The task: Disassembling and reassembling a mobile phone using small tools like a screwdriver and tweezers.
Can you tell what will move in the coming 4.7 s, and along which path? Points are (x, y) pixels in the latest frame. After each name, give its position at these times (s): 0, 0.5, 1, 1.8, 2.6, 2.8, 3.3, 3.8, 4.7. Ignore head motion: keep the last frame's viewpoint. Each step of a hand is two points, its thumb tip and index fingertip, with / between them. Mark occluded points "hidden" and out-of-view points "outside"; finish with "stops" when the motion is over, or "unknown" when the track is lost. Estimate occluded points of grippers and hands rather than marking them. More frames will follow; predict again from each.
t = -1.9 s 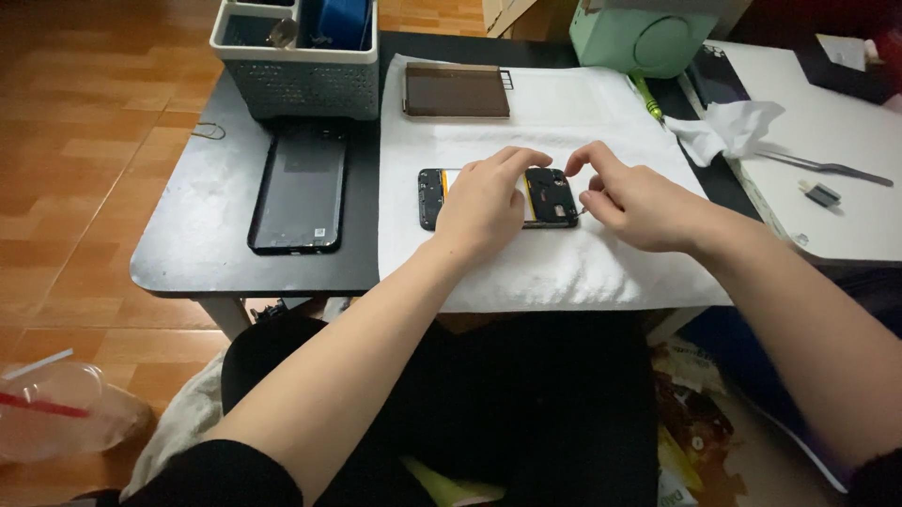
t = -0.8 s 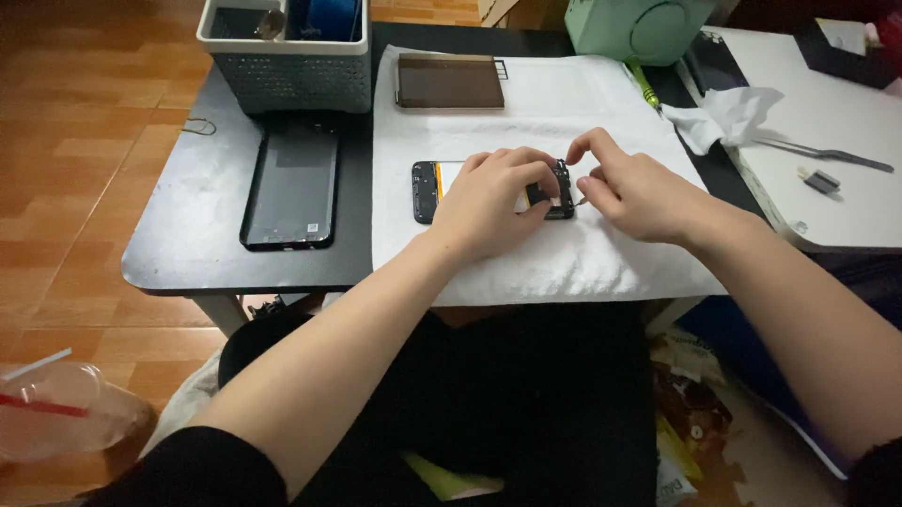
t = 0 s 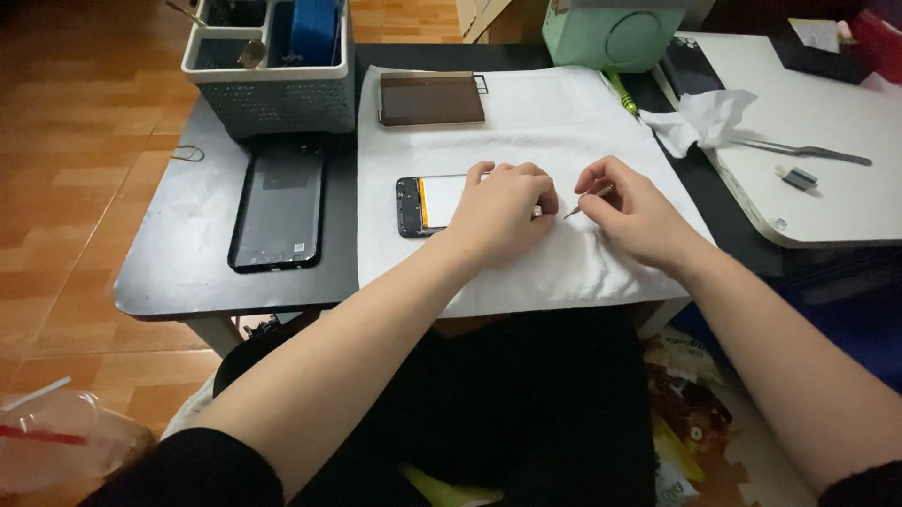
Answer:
small silver screwdriver bit: (579, 208) (592, 213) (614, 196) (599, 183) (578, 179) (570, 174) (552, 153) (410, 82) hidden
black plastic motherboard cover: (538, 194) (537, 190) (535, 176) (552, 158) (531, 152) (535, 142) (456, 150) (379, 158) (461, 119)
left hand: (544, 222)/(546, 219) (548, 218)/(535, 159) (535, 192)/(538, 149) (553, 164)/(562, 116) (530, 158)/(528, 120) (530, 153)/(534, 117) (510, 150)/(526, 114) (358, 148)/(353, 131) (437, 114)/(431, 107)
right hand: (583, 201)/(578, 190) (594, 205)/(593, 196) (599, 184)/(585, 213) (561, 197)/(562, 201) (558, 190)/(556, 195) (553, 189)/(555, 197) (540, 167)/(543, 178) (399, 109)/(401, 107) (483, 135)/(486, 149)

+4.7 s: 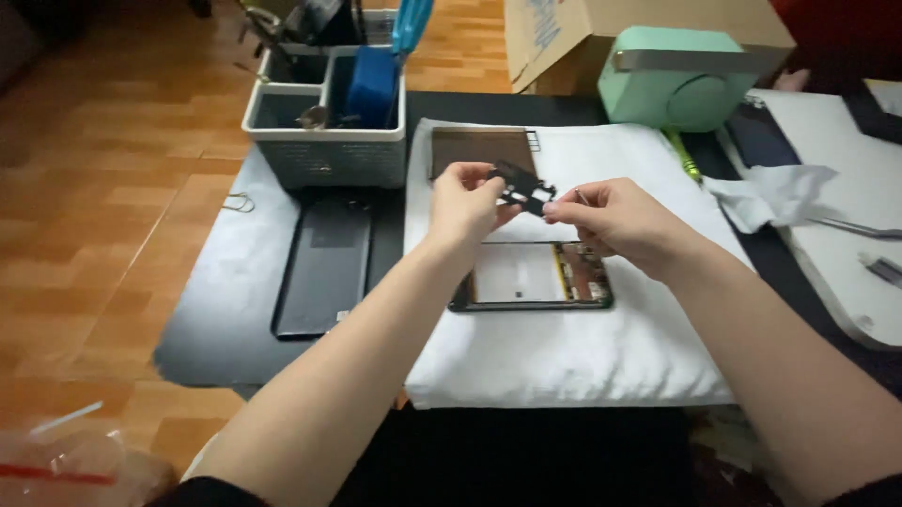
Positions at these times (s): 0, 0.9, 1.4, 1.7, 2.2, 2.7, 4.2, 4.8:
small silver screwdriver bit: hidden hidden hidden hidden hidden (600, 219) (643, 267) (636, 259)
black plastic motherboard cover: (523, 189) (571, 156) (565, 145) stops
left hand: (498, 182)/(490, 171) (591, 219)/(570, 196) (574, 215)/(574, 184) (575, 218)/(573, 191) (579, 218)/(575, 193) (494, 270)/(489, 236) (438, 297)/(444, 256) (440, 296)/(446, 259)
right hand: (547, 211)/(548, 223) (596, 165)/(579, 158) (583, 167)/(565, 155) (581, 164)/(566, 153) (589, 121)/(575, 123) (604, 184)/(595, 219) (635, 248)/(638, 274) (625, 243)/(622, 265)

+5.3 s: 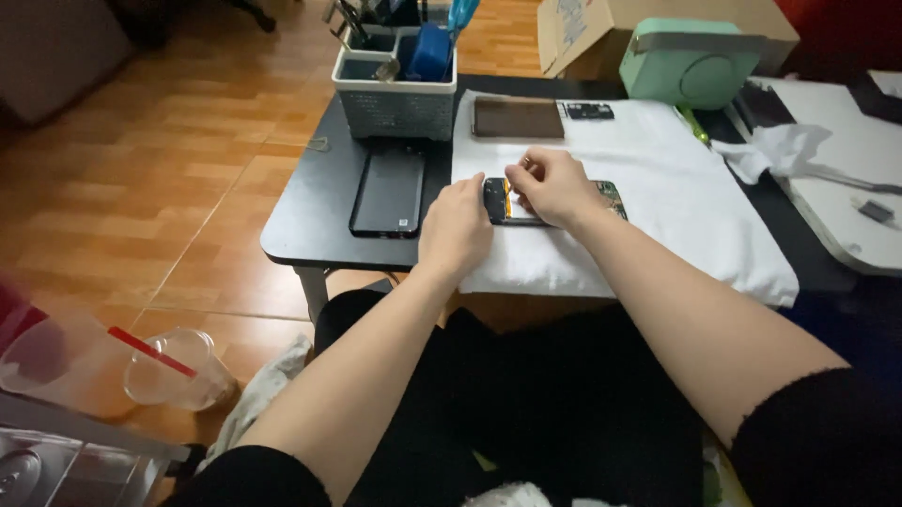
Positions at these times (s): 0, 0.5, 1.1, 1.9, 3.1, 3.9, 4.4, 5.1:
small silver screwdriver bit: (526, 169) (515, 172) (513, 170) (508, 173) (507, 168) (505, 180) (509, 179) hidden
left hand: (472, 210)/(480, 178) (472, 209)/(480, 177) (475, 208)/(480, 177) (491, 202)/(487, 182) (497, 202)/(495, 198) (485, 201)/(498, 195) (478, 197)/(493, 189) (478, 200)/(491, 189)
right hand: (510, 173)/(514, 185) (500, 173)/(509, 187) (498, 171)/(510, 186) (494, 177)/(511, 194) (483, 173)/(506, 190) (504, 186)/(507, 188) (507, 181)/(499, 171) (483, 177)/(497, 165)

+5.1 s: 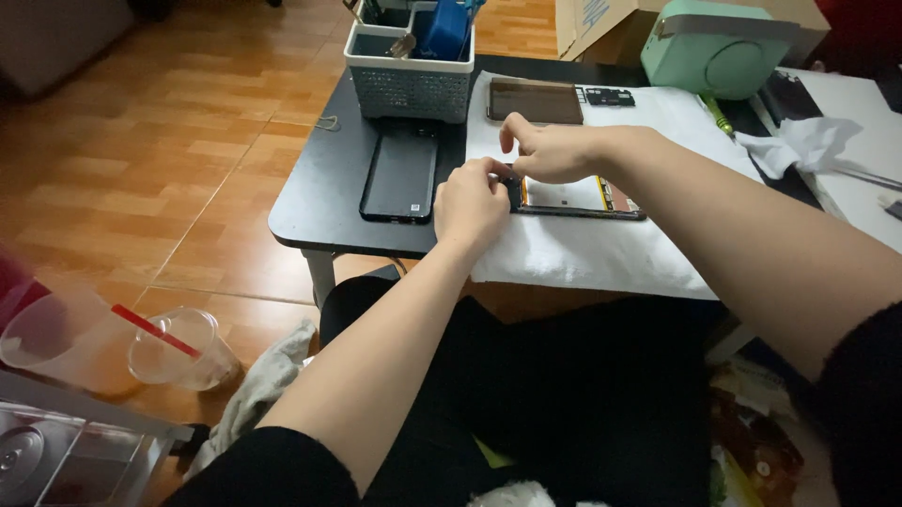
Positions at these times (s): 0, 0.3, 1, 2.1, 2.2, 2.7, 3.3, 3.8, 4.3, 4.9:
left hand: (493, 185)/(506, 174) (499, 185)/(515, 180) (500, 187)/(514, 190) (510, 183)/(508, 170) (513, 187)/(512, 173) (516, 182)/(505, 177) (501, 129)/(504, 132) (508, 160)/(507, 156) (504, 156)/(505, 148) (487, 125)/(511, 113)
right hand: (498, 161)/(512, 150) (519, 160)/(514, 150) (513, 173)/(509, 150) (566, 162)/(564, 150) (566, 164)/(562, 152) (566, 170)/(552, 164) (569, 165)/(562, 163) (566, 164)/(556, 158) (568, 162)/(558, 158) (570, 158)/(565, 160)

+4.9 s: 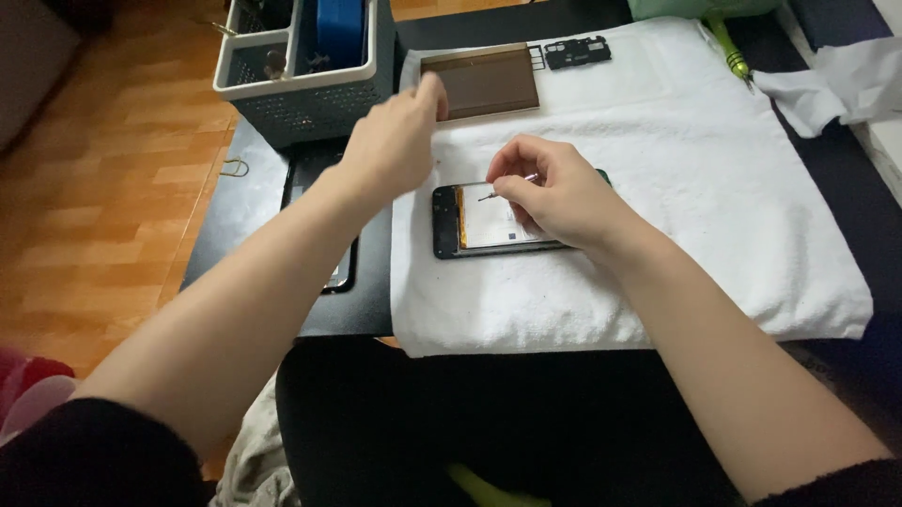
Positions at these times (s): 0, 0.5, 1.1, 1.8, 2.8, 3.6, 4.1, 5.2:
small silver screwdriver bit: (507, 189) (507, 189) (507, 189) (483, 167) (451, 169) (449, 169) (458, 166) (455, 180)
left hand: (407, 141)/(435, 118) (439, 163)/(437, 158) (425, 150)/(428, 140) (433, 113)/(436, 88) (426, 186)/(439, 181) (404, 271)/(410, 221) (349, 392)/(410, 292) (396, 195)/(425, 173)
right hand: (503, 184)/(496, 189) (502, 190)/(493, 187) (502, 192)/(491, 188) (475, 163)/(477, 180) (436, 148)/(467, 173) (447, 160)/(466, 173) (448, 166)/(477, 172) (465, 174)/(466, 161)

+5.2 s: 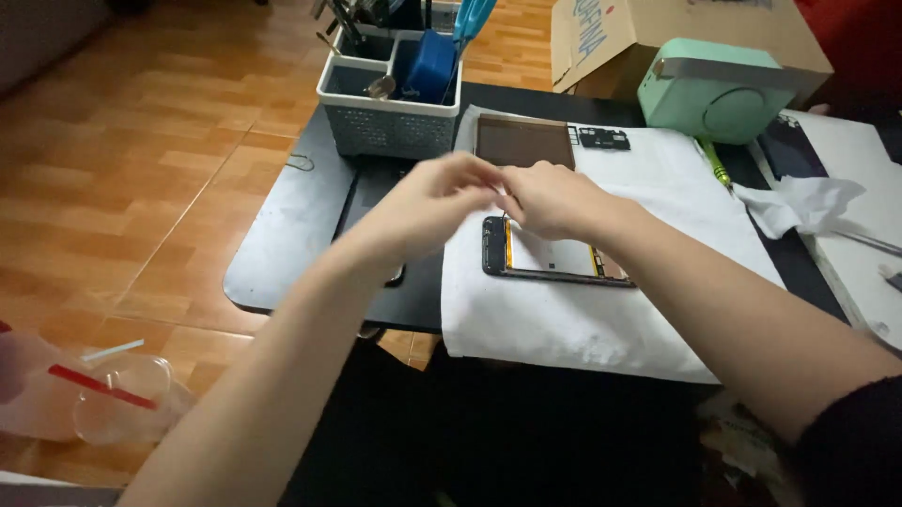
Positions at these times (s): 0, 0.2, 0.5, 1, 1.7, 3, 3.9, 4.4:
small silver screwdriver bit: (506, 213) (505, 211) (503, 209) (508, 210) (510, 208) hidden (536, 216) (544, 210)
left hand: (497, 205)/(517, 194) (467, 198)/(482, 160) (486, 212)/(498, 180) (487, 218)/(497, 188) (483, 221)/(496, 176) (484, 219)/(497, 177) (506, 213)/(513, 204) (501, 212)/(515, 199)
right hand: (517, 209)/(517, 199) (506, 206)/(509, 202) (496, 191)/(501, 204) (498, 188)/(503, 184) (512, 197)/(500, 177) (502, 193)/(497, 179) (550, 207)/(546, 182) (550, 209)/(545, 186)

